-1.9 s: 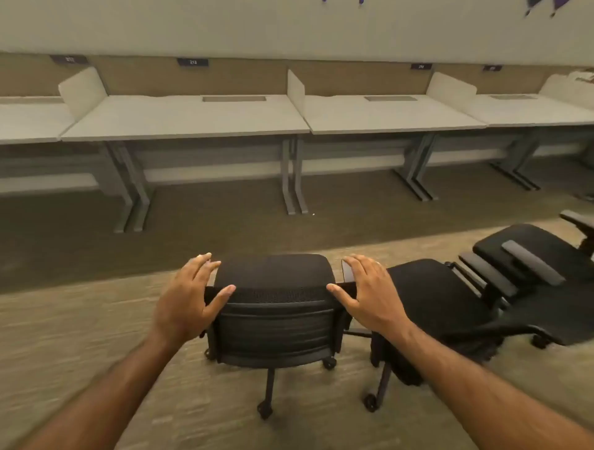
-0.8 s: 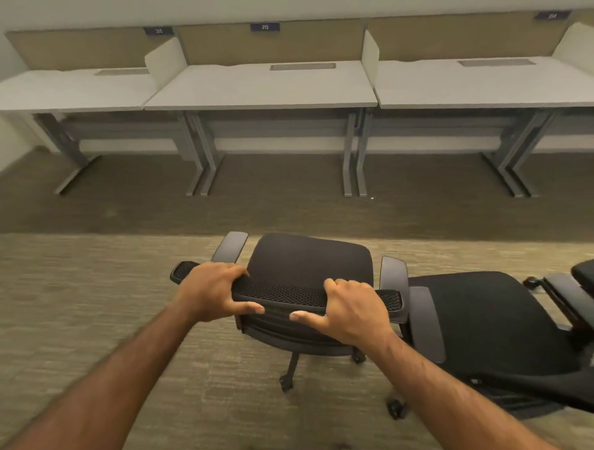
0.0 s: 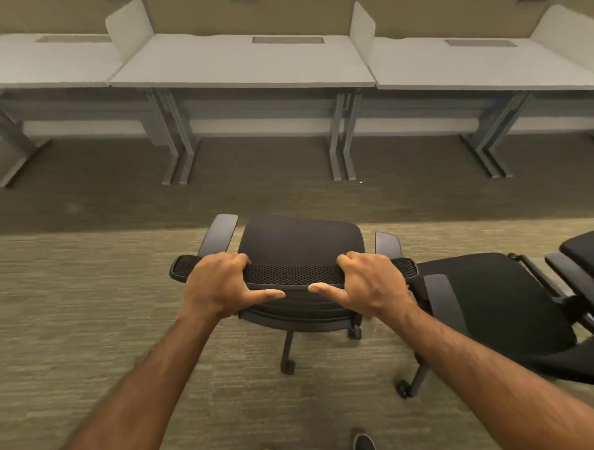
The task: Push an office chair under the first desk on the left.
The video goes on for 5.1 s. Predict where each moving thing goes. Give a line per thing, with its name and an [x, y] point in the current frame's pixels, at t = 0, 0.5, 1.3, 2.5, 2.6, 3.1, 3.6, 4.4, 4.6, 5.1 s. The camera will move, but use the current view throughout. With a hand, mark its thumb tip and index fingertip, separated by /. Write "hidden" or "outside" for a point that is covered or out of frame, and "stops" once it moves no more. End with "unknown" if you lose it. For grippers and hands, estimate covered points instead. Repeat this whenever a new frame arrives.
black mesh-back office chair: [299, 286] [232, 268] [135, 210] outside outside outside outside outside outside outside
left hand: [281, 290]/[240, 278] [219, 274]/[183, 266] [109, 201]/[92, 196] outside outside outside outside outside outside outside
right hand: [310, 284]/[349, 276] [243, 259]/[287, 254] [132, 188]/[159, 182] outside outside outside outside outside outside outside

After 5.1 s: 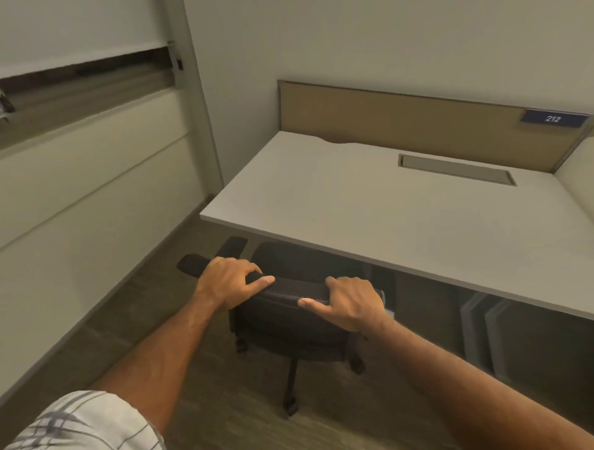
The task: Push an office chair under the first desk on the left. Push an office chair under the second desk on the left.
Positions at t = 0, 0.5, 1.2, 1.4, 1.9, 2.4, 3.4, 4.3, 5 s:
black mesh-back office chair: [292, 311] [267, 313] [285, 326] stops
left hand: [272, 275]/[260, 274] [254, 268]/[249, 267] [325, 299]/[327, 257] [427, 366]/[423, 301] outside unknown
right hand: [302, 300]/[334, 300] [281, 289]/[315, 300] [390, 348]/[425, 309] [492, 421]/[541, 382] outside unknown

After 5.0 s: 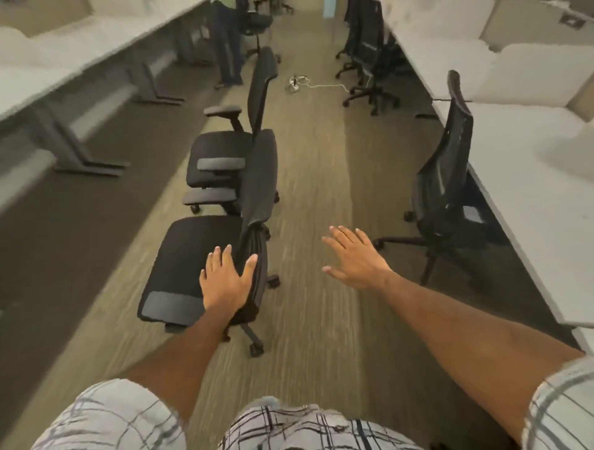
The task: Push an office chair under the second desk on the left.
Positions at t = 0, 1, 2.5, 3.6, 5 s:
black mesh-back office chair: [218, 264] [226, 251] [189, 270] [67, 333] outside
left hand: [252, 255]/[227, 246] [282, 179]/[259, 186] [211, 202]/[193, 237] [31, 239]/[6, 286] outside
right hand: [323, 265]/[325, 234] [269, 156]/[260, 144] [202, 177]/[211, 174] [20, 218]/[36, 222] outside

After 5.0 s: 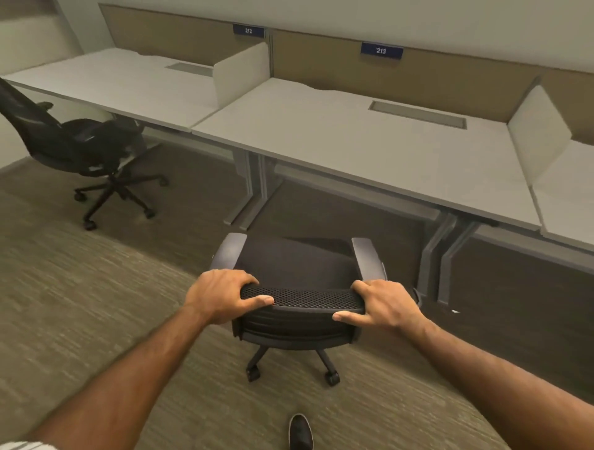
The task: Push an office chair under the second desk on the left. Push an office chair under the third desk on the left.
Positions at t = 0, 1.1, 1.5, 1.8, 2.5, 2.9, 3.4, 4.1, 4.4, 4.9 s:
black mesh-back office chair: [297, 299] [226, 176] [227, 162] [229, 159] [280, 224] stops
left hand: [270, 295]/[260, 278] [212, 155]/[208, 163] [213, 141]/[212, 151] [215, 137]/[214, 148] [215, 152]/[215, 140] [248, 205]/[258, 179] [324, 360]/[356, 317] outside unknown
right hand: [334, 317]/[361, 300] [235, 168]/[261, 178] [235, 153]/[260, 163] [236, 149]/[261, 162] [249, 165]/[268, 155] [278, 236]/[305, 214] [348, 419]/[410, 417] outside unknown

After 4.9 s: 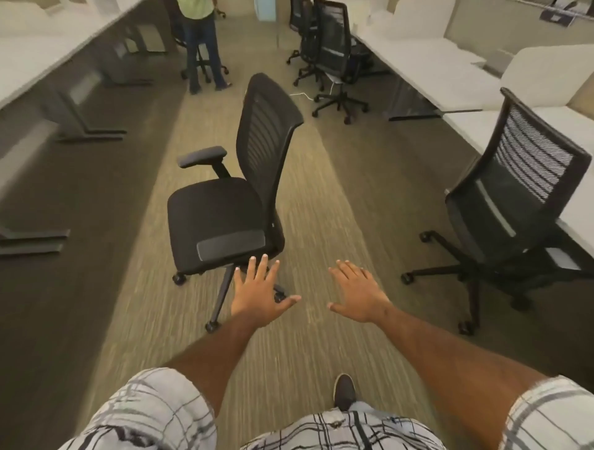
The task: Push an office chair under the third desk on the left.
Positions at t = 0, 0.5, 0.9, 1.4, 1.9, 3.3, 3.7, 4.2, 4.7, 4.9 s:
black mesh-back office chair: [237, 209] [237, 209] [237, 209] [241, 201] [236, 200] [168, 216] [115, 224] [35, 237] outside outside
left hand: [300, 290]/[276, 256] [317, 161]/[286, 152] [305, 103]/[275, 104] [302, 107]/[276, 104] [301, 105]/[278, 118] [188, 136]/[177, 169] [111, 149]/[95, 188] outside outside outside
right hand: [328, 298]/[332, 260] [332, 169]/[331, 149] [301, 105]/[298, 96] [262, 94]/[260, 98] [274, 89]/[266, 103] [175, 113]/[172, 122] [104, 126]/[110, 137] [0, 146]/[16, 154] outside outside

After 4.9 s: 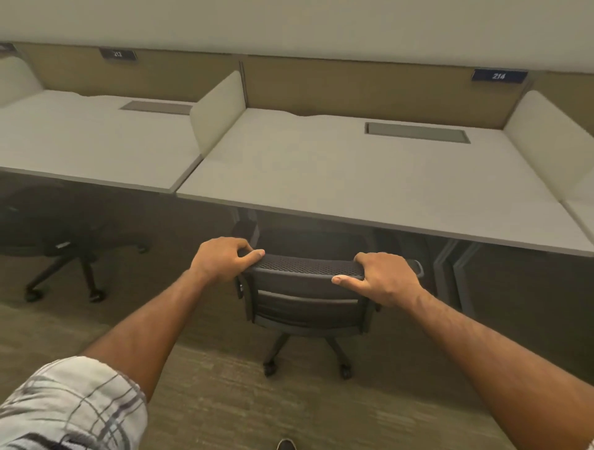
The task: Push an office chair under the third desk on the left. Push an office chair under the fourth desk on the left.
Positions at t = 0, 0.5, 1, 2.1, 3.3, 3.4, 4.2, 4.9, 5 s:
black mesh-back office chair: [309, 288] [301, 256] [297, 255] [254, 245] hidden hidden hidden hidden hidden
left hand: [264, 249]/[250, 258] [237, 213]/[235, 223] [230, 209]/[228, 222] [1, 226]/outside outside outside outside outside outside
right hand: [335, 274]/[363, 274] [302, 237]/[333, 241] [291, 236]/[322, 241] [95, 203]/[91, 157] outside outside outside outside outside

